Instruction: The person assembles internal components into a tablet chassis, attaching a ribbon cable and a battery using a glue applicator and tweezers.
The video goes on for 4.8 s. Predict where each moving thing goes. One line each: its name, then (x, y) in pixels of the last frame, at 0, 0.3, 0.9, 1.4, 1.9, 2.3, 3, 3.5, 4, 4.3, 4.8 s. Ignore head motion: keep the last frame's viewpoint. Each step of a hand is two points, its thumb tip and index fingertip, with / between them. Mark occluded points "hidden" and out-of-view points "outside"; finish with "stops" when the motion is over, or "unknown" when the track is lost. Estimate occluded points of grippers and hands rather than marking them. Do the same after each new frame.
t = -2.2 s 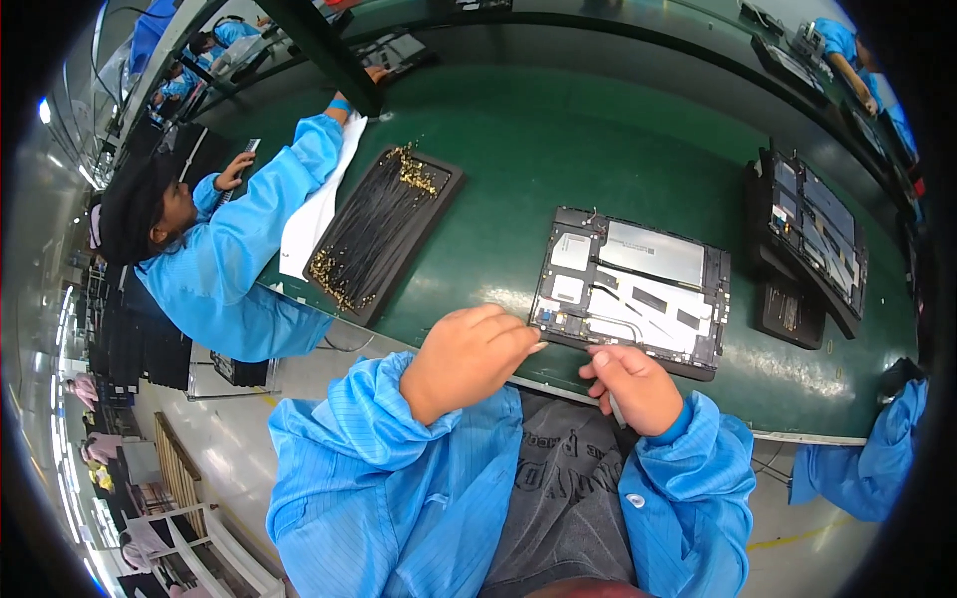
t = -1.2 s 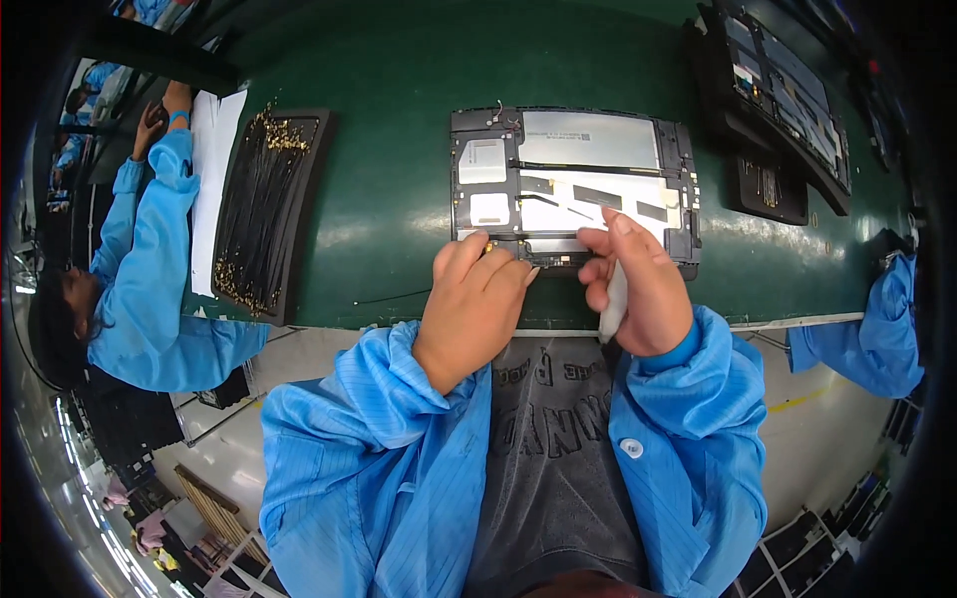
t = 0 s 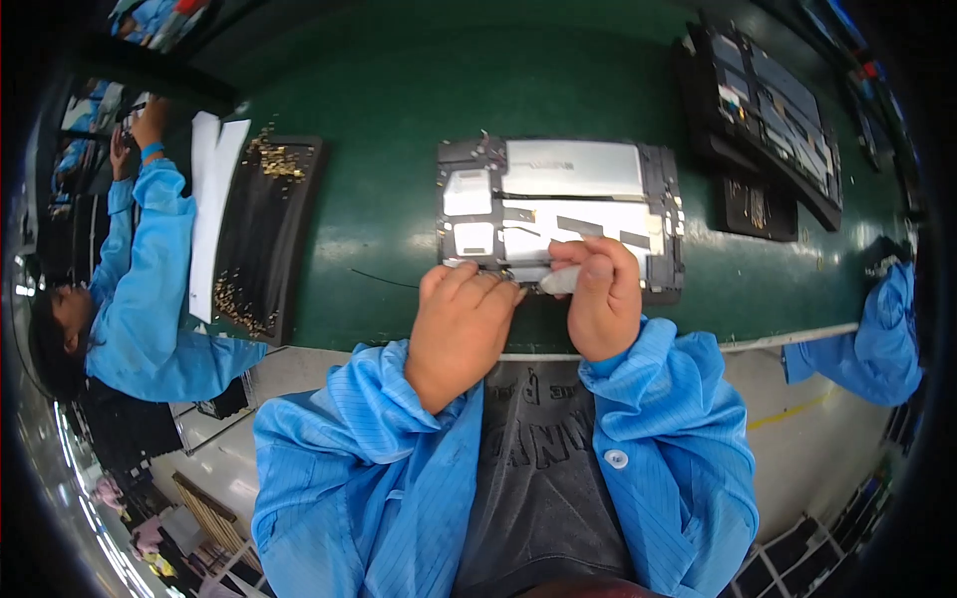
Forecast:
white pen-shaped tool: (562, 280) (558, 279) (570, 246) (548, 260) (543, 264) (534, 272) hidden hidden (633, 407) (618, 391) (642, 316)
thin black cable with gold ends: (395, 281) (393, 282) (399, 247) (403, 222) (401, 217) (490, 313) (530, 190) stops
left hand: (513, 304)/(514, 288) (512, 302)/(513, 286) (491, 306)/(486, 299) (432, 242)/(445, 261) (416, 250)/(426, 255) (473, 306)/(482, 308) (416, 284)/(451, 301) (429, 290)/(464, 312) (555, 371)/(568, 330) (560, 345)/(572, 329) (568, 315)/(577, 301)
right hand: (581, 266)/(579, 245) (585, 263)/(582, 243) (589, 190)/(576, 192) (569, 206)/(559, 201) (566, 205)/(551, 206) (531, 198)/(519, 202) (761, 228)/(756, 229) (768, 213)/(767, 219) (610, 354)/(591, 363) (608, 330)/(589, 343) (681, 303)/(678, 273)

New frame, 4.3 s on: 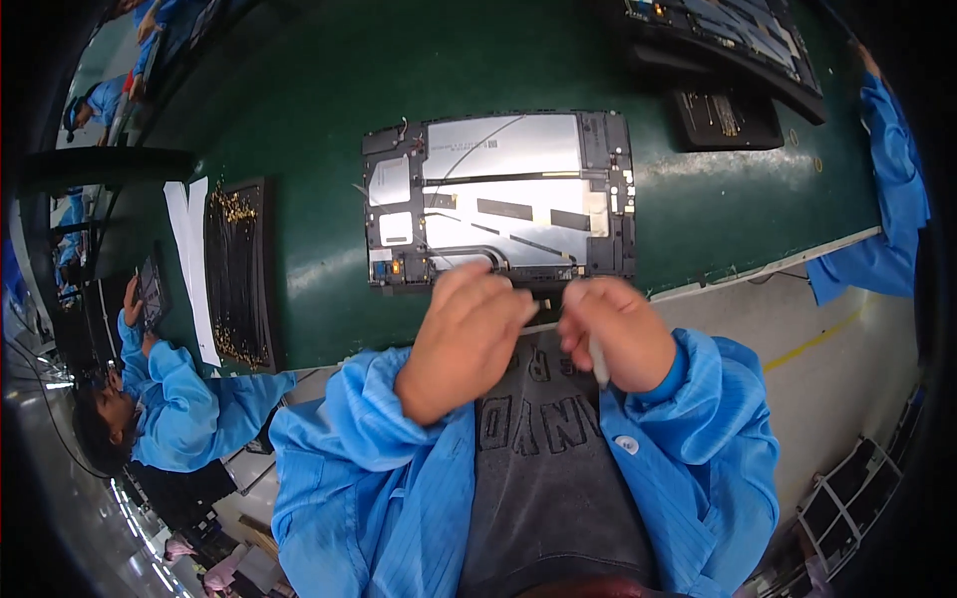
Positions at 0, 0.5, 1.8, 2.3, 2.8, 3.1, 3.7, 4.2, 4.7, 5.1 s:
open tablet chassis on foam pad: (499, 199) (499, 199) (499, 199) (499, 199) (491, 204) (430, 137) (285, 37) (237, 53) stops
white pen-shaped tool: (598, 359) (602, 271) hidden (642, 276) (670, 299) (639, 258) (450, 39) (411, 51) (556, 190) (608, 184)
left hand: (523, 321)/(529, 303) (531, 287)/(535, 270) (527, 291)/(531, 274) (302, 177)/(310, 174) (373, 220)/(399, 219) (357, 221)/(343, 201) (375, 275)/(347, 258) (371, 271)/(345, 258) (347, 258)/(331, 250) (326, 251)/(325, 263)
right hand: (569, 295)/(557, 312) (642, 246)/(635, 212) (532, 281)/(539, 259) (659, 214)/(644, 196) (644, 231)/(627, 231) (612, 166)/(592, 152) outside/(407, 5) outside (530, 124)/(533, 105) (596, 113)/(572, 121)

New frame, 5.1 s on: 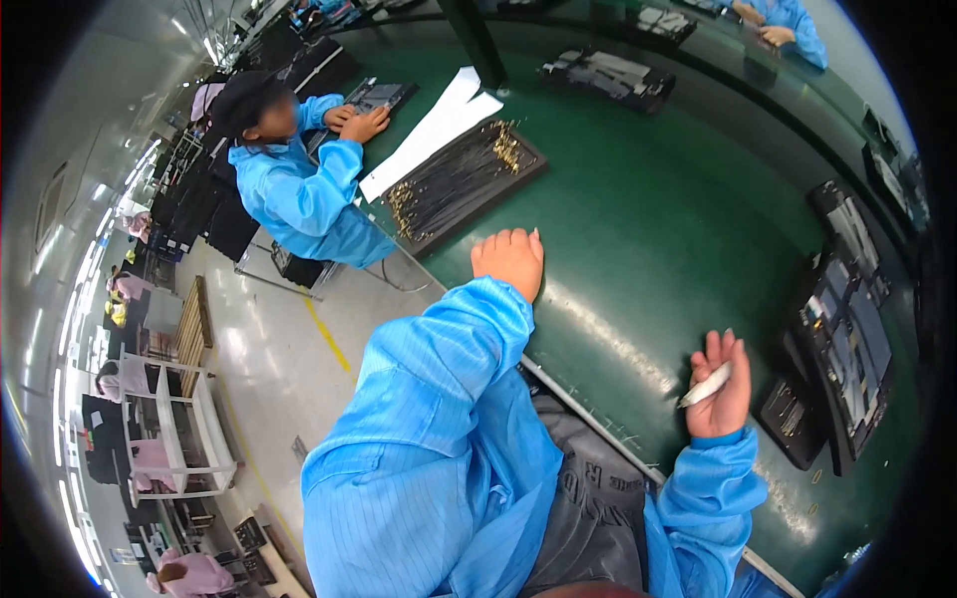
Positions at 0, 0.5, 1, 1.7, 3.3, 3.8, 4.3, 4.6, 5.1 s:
open tablet chassis on foam pad: (848, 227) (848, 227) (848, 227) (839, 226) (754, 140) (720, 118) (688, 153) (641, 255) (624, 276)
white pen-shaped tool: (704, 386) (701, 390) (749, 530) (732, 542) (742, 540) (743, 542) (750, 537) (755, 517) (732, 334)
left hand: (532, 237)/(521, 241) (532, 234)/(523, 240) (711, 198)/(693, 210) (808, 203)/(794, 224) (709, 158)/(706, 140) (688, 103)/(678, 115) (630, 128)/(642, 130) (557, 226)/(567, 226) (545, 247)/(546, 253)
right hand: (741, 342)/(725, 333) (737, 350)/(720, 339) (750, 517)/(763, 509) (728, 543)/(753, 518) (743, 533)/(758, 520) (748, 531)/(755, 526) (756, 521)/(764, 521) (753, 499)/(760, 498) (719, 312)/(729, 315)

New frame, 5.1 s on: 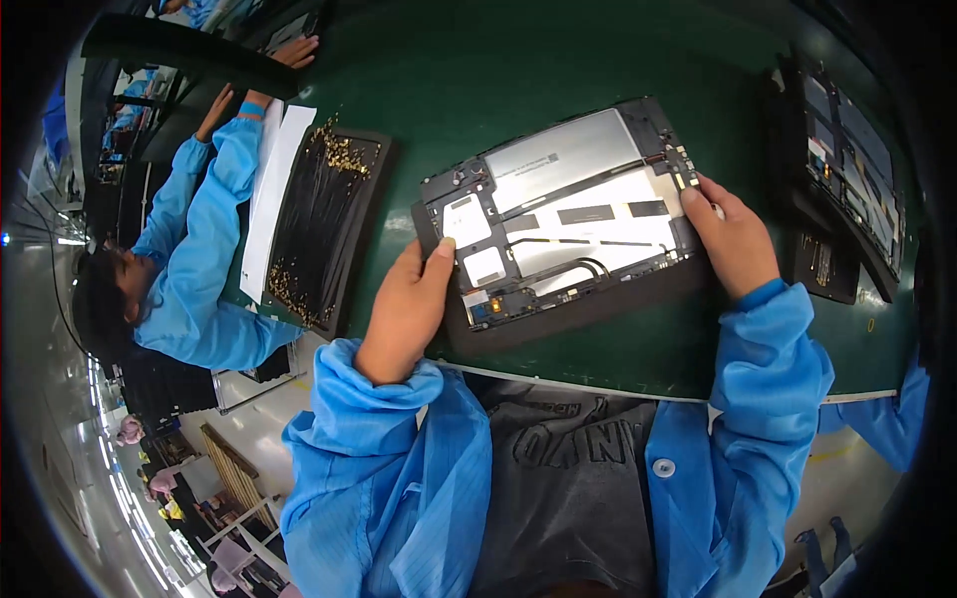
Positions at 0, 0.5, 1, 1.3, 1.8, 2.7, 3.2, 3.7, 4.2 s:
open tablet chassis on foam pad: (556, 218) (589, 189) stops
white pen-shaped tool: (716, 211) (666, 250) (597, 299) (596, 300) (595, 301) (578, 252) (573, 247) (572, 248) (552, 247)
thin black cable with gold ends: hidden hidden (305, 205) (372, 225) (499, 284) (416, 264) stops
left hand: (446, 246)/(453, 242) (383, 189)/(376, 177) (301, 219)/(303, 223) (336, 266)/(325, 253) (450, 310)/(452, 292) (521, 274)/(526, 255) stops
right hand: (693, 198)/(698, 185) (737, 257)/(748, 237) (560, 294)/(567, 273) (522, 241)/(529, 199) (557, 305)/(554, 294) (613, 224)/(607, 192) (615, 228)/(604, 194) (600, 230)/(601, 202) (556, 233)/(558, 221)

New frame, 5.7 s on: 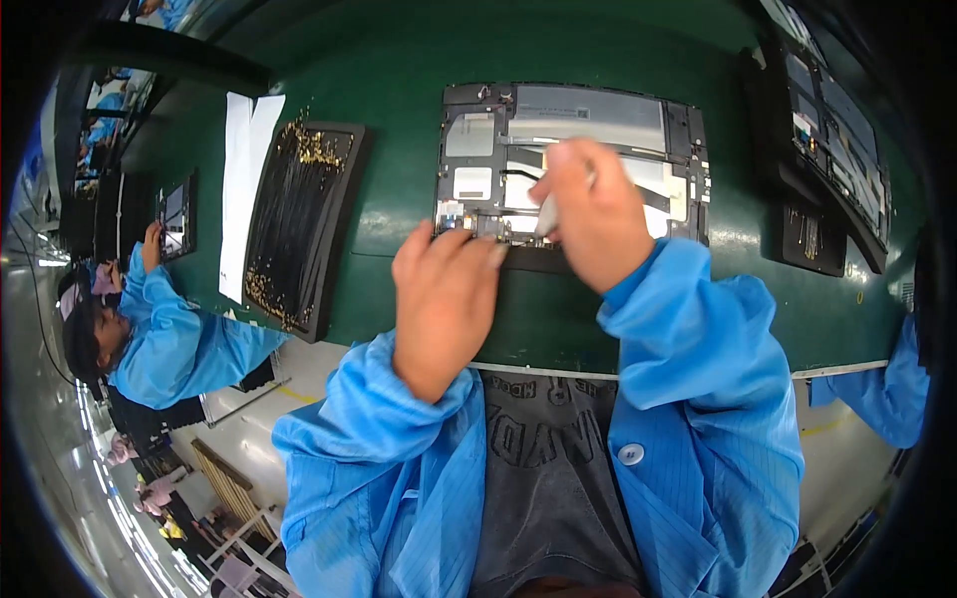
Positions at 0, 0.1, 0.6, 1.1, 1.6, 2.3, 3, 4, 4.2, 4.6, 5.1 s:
white pen-shaped tool: (547, 215) (553, 207) (558, 214) hidden hidden (783, 361) hidden (681, 253) (671, 251) (678, 290) (682, 323)
thin black cable with gold ends: (383, 256) (413, 258) (484, 304) hidden hidden hidden hidden (498, 128) (498, 128) (498, 128) hidden
short grey cable with gold ends: hidden hidden hidden hidden hidden (801, 274) (662, 331) (578, 161) (576, 161) (576, 152) hidden
left hand: (480, 257)/(484, 246) (439, 262)/(450, 271) (473, 310)/(477, 297) (482, 279)/(487, 300) (421, 253)/(468, 272) (414, 250)/(463, 269) (554, 403)/(576, 339) (590, 262)/(603, 247) (588, 263)/(601, 248) (576, 262)/(597, 239) (486, 91)/(485, 105)
right hand: (535, 174)/(533, 164) (572, 140)/(556, 144) (580, 144)/(563, 148) (486, 208)/(497, 205) (804, 249)/(799, 249) (809, 298)/(797, 296) (693, 387)/(689, 381) (729, 245)/(720, 209) (705, 239)/(708, 209) (624, 220)/(629, 218) (723, 263)/(707, 255)

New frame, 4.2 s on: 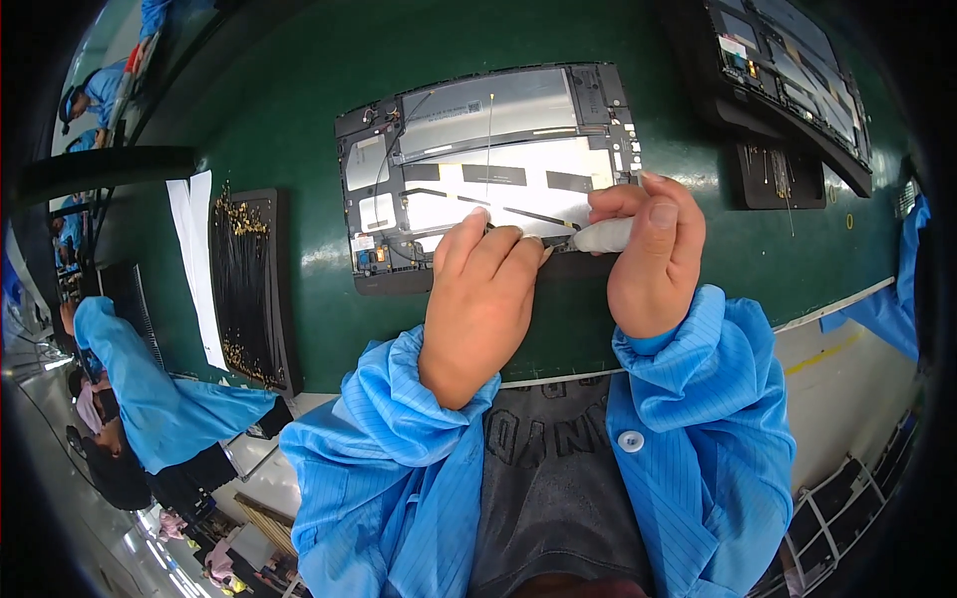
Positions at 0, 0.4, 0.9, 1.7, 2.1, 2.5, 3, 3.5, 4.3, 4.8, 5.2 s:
open tablet chassis on foam pad: (487, 170) (487, 170) (510, 171) (500, 240) (447, 152) (243, 78) (209, 94) stops
open tablet chassis on foam pad: hidden hidden outside outside outside outside outside outside (477, 191) stops
white pen-shaped tool: (603, 236) (630, 270) (650, 298) (664, 264) (684, 258) (676, 265) (664, 262) hidden hidden (566, 374) (545, 345)
left hand: (528, 262)/(536, 245) (514, 264)/(529, 237) (382, 114)/(394, 124) (372, 280)/(385, 257) (249, 177)/(289, 168) (265, 56)/(291, 68) outside/(394, 38) outside/(349, 3) (354, 157)/(333, 138) (236, 241)/(240, 244) (249, 219)/(245, 221)
right hand: (639, 214)/(639, 177) (533, 220)/(545, 213) (680, 225)/(666, 217) (667, 183)/(655, 186) (702, 193)/(684, 192) (696, 210)/(680, 203) (678, 221)/(672, 209) (669, 225)/(665, 210) (520, 380)/(509, 356) (501, 335)/(497, 329) (491, 293)/(484, 293)

